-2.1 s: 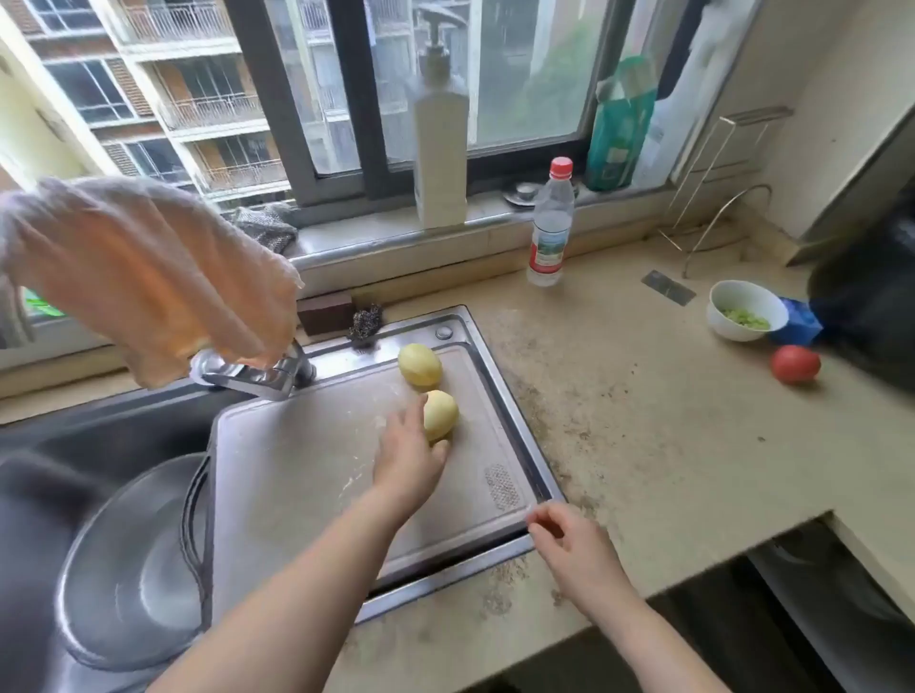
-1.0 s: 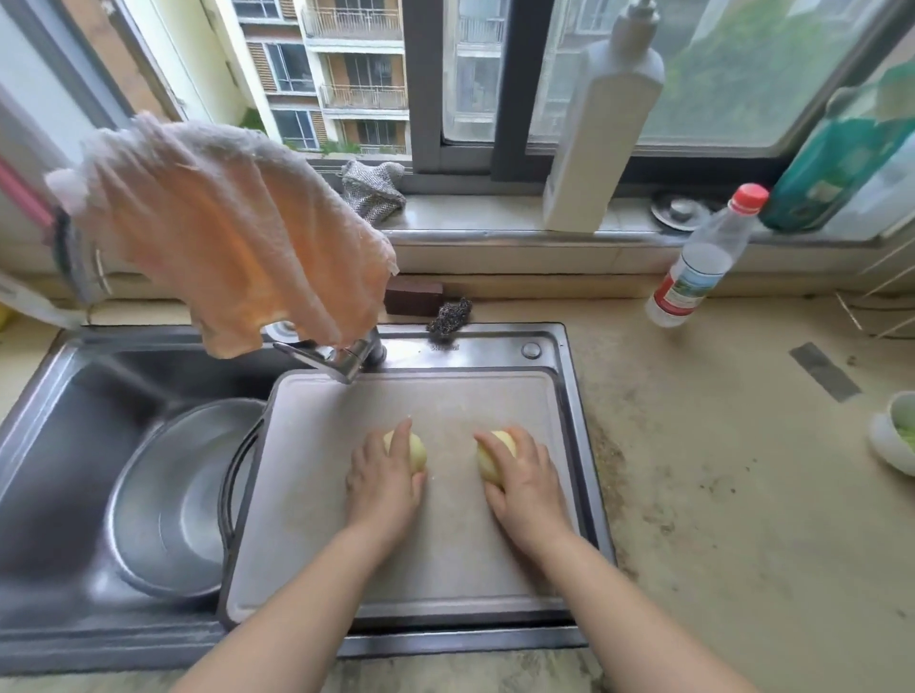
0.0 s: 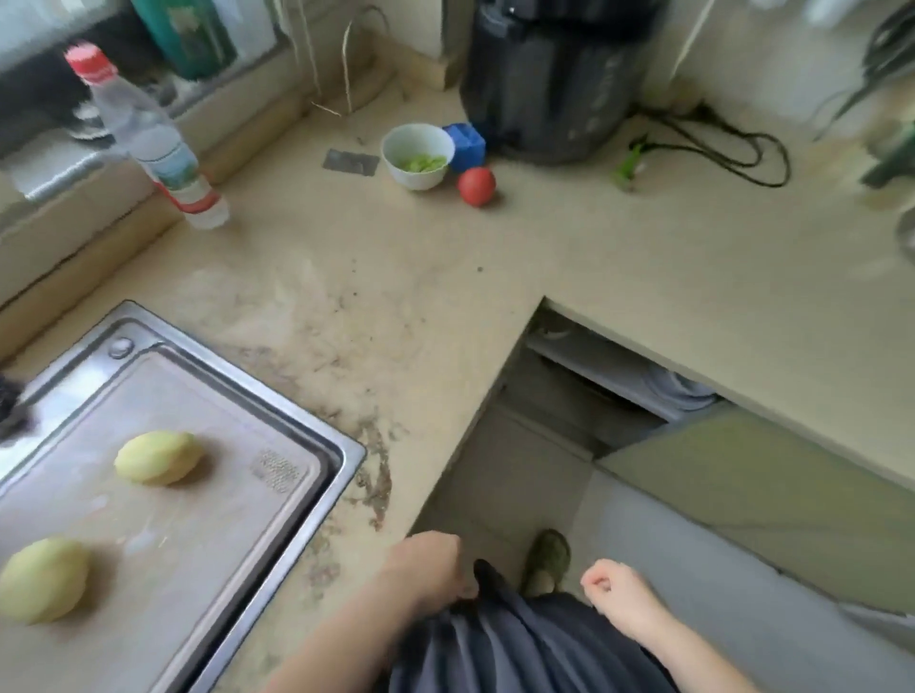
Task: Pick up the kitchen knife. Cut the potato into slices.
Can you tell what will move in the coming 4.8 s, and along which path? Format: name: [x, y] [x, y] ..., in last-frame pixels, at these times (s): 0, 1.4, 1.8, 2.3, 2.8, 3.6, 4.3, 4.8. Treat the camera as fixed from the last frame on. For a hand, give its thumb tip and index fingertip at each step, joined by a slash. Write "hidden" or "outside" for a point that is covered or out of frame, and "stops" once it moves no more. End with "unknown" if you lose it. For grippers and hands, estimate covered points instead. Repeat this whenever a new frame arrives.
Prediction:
cleaver with striped blade: hidden outside outside outside outside [837, 308] [588, 441] [332, 550]
left hand: [469, 571]/[454, 573] [669, 247]/[669, 200] [667, 248]/[669, 202] [679, 240]/[686, 189] [670, 246]/[673, 195] [654, 352]/[650, 335] [476, 575]/[469, 557] [150, 660]/[132, 629]
right hand: [589, 590]/[580, 596] outside outside outside outside [823, 318]/[838, 352] [599, 470]/[622, 493] [357, 581]/[378, 602]

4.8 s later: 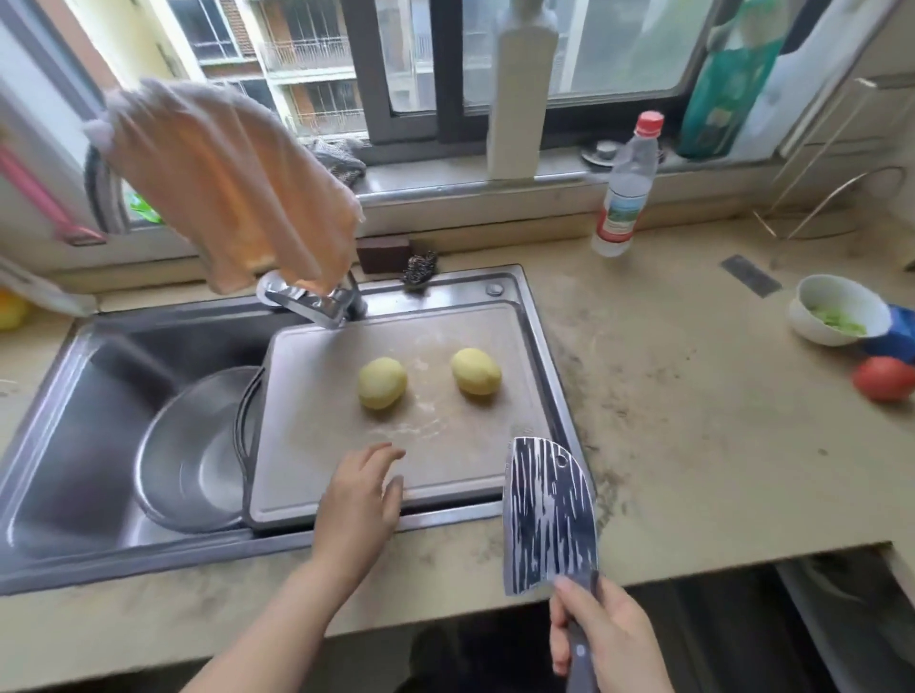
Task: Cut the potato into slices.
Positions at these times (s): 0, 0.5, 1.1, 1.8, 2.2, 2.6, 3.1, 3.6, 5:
cleaver with striped blade: [555, 543] [476, 429] [450, 417] [422, 407] [403, 392] [413, 422] [384, 402] [395, 410] [424, 419]
round peeled potato: [382, 383] [385, 382] [397, 418] [398, 412] [401, 427] [402, 407] [396, 416] [395, 416] [392, 424]
left hand: [394, 481]/[401, 454] [399, 399]/[375, 345] [405, 439]/[393, 384] [398, 426]/[401, 401] [402, 429]/[401, 404] [402, 427]/[401, 406] [386, 439]/[382, 409] [389, 434]/[385, 411] [388, 432]/[390, 420]
right hand: [550, 585]/[555, 618] [469, 458]/[479, 468] [443, 430]/[448, 450] [429, 443]/[411, 407] [421, 423]/[417, 373] [423, 496]/[420, 431] [400, 441]/[388, 387] [417, 432]/[421, 430] [439, 437]/[450, 453]

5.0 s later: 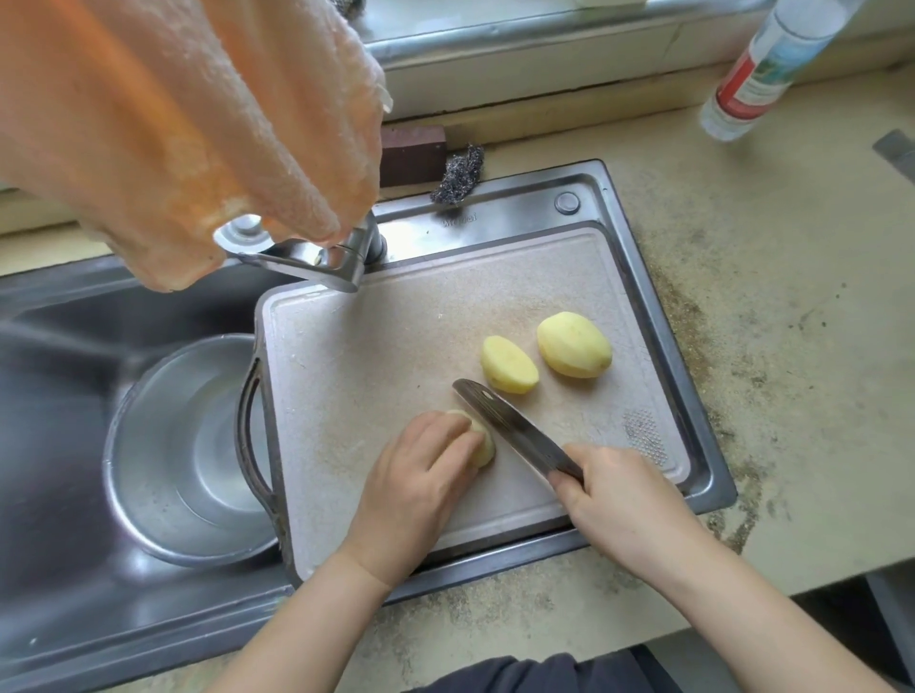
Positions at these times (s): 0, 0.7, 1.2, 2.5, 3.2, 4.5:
cleaver with striped blade: [526, 437] [506, 451] [510, 450] [511, 450] [507, 418] [508, 401]
right hand: [552, 463]/[573, 485] [555, 487]/[564, 487] [568, 486]/[567, 488] [567, 477]/[564, 471] [535, 440]/[557, 469] [529, 431]/[557, 457]

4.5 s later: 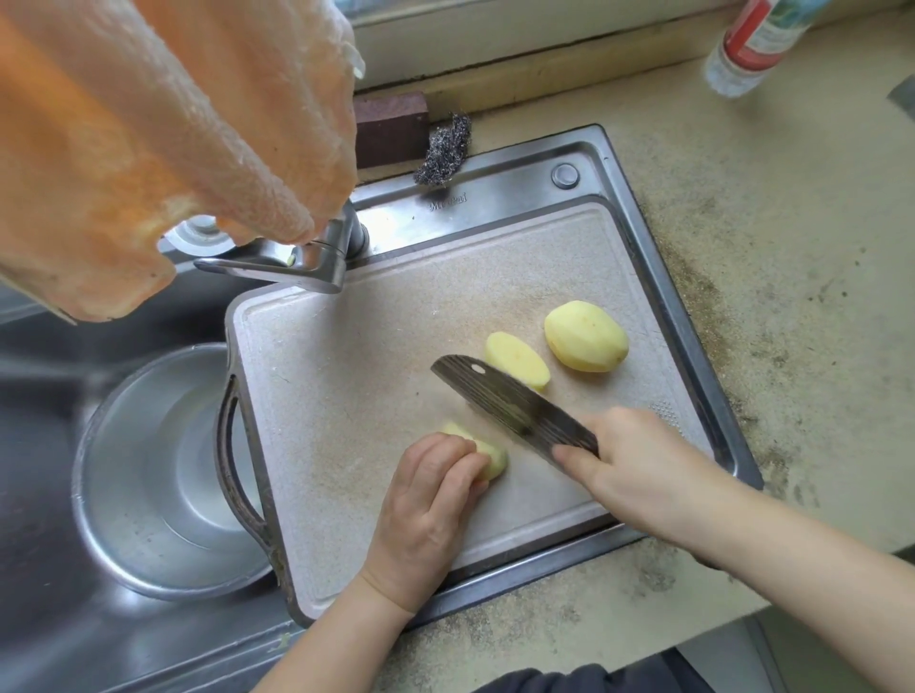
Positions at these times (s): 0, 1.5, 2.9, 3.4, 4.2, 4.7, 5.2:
cleaver with striped blade: [520, 407] [533, 492] [528, 490] [485, 461] [520, 494] [485, 461] [501, 483]
round peeled potato: [479, 453] [475, 462] [475, 469] stops
left hand: [480, 465]/[479, 448] [471, 471]/[473, 447] [471, 471]/[472, 452] [469, 470]/[472, 452] [465, 475]/[471, 455] [466, 474]/[472, 456] [462, 477]/[465, 460]
right hand: [547, 439]/[579, 467] [583, 532]/[612, 536] [577, 523]/[624, 558] [540, 487]/[546, 499] [568, 531]/[608, 551] [540, 485]/[546, 503] [548, 518]/[595, 551]

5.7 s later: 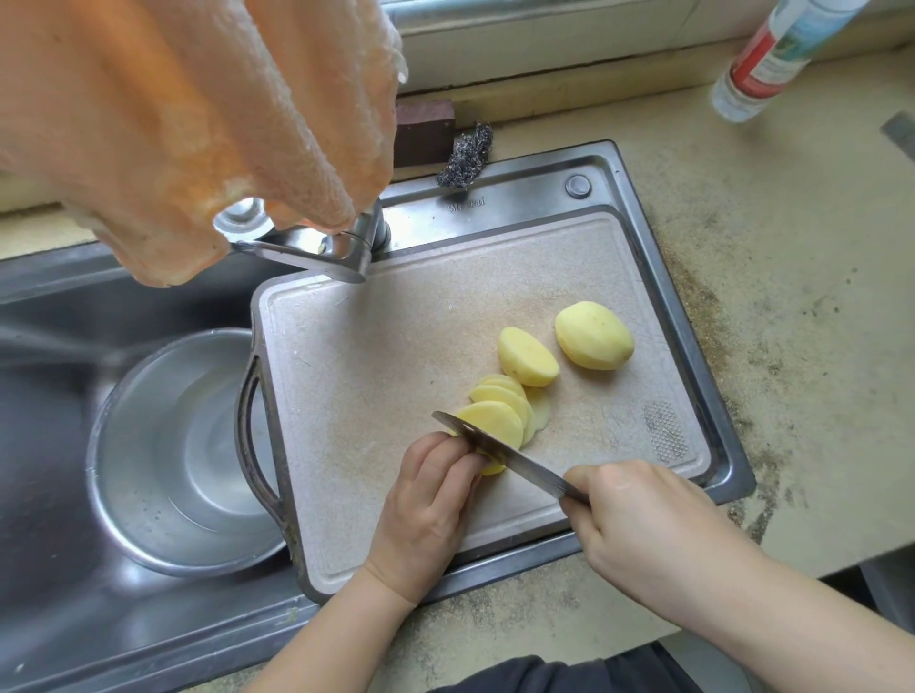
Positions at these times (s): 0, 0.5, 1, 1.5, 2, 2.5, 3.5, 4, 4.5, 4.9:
cleaver with striped blade: [515, 460] [493, 429] [518, 467] [486, 447] [499, 443] [508, 458] [507, 456] [491, 450] [477, 452] [507, 418]
left hand: [474, 462]/[479, 445] [474, 463]/[481, 449] [470, 465]/[477, 447] [471, 465]/[479, 447] [470, 464]/[476, 451] [469, 464]/[476, 449] [467, 464]/[475, 451] [467, 464]/[475, 451] [464, 469]/[473, 453] [461, 473]/[459, 451]
right hand: [561, 485]/[588, 510] [516, 456]/[531, 478] [559, 493]/[598, 521] [529, 471]/[551, 498] [529, 471]/[574, 514] [546, 481]/[588, 517] [539, 486]/[582, 526] [532, 478]/[565, 503] [510, 487]/[511, 495] [531, 459]/[571, 502]

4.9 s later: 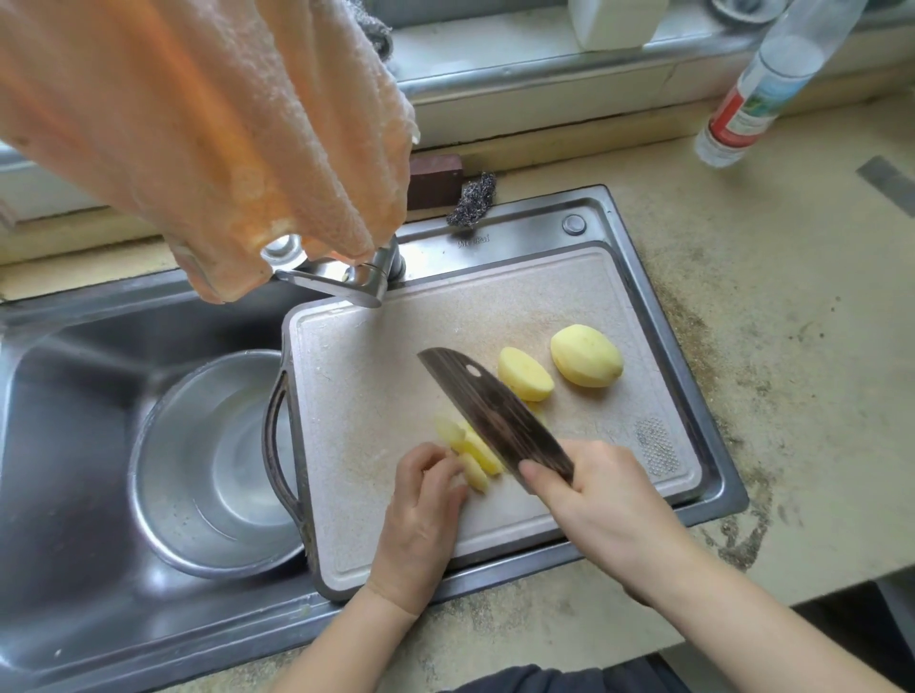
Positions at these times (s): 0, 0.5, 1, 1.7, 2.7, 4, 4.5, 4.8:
cleaver with striped blade: [500, 421] [618, 439] [650, 443] [604, 456] [508, 500] [527, 528] [518, 523] [502, 514]
round peeled potato: [470, 470] [487, 467] [487, 467] [481, 466] [457, 482] [451, 478] stops
left hand: [462, 477]/[460, 456] [472, 434]/[450, 419] [564, 403]/[555, 312] [480, 482]/[481, 460] [469, 478]/[470, 490] [453, 475]/[467, 500] stops
right hand: [522, 460]/[557, 497] [619, 479]/[656, 530] [648, 482]/[675, 538] [613, 495]/[650, 543] [530, 529]/[568, 568] [558, 552]/[588, 568] [545, 546]/[562, 558] [542, 539]/[564, 552]

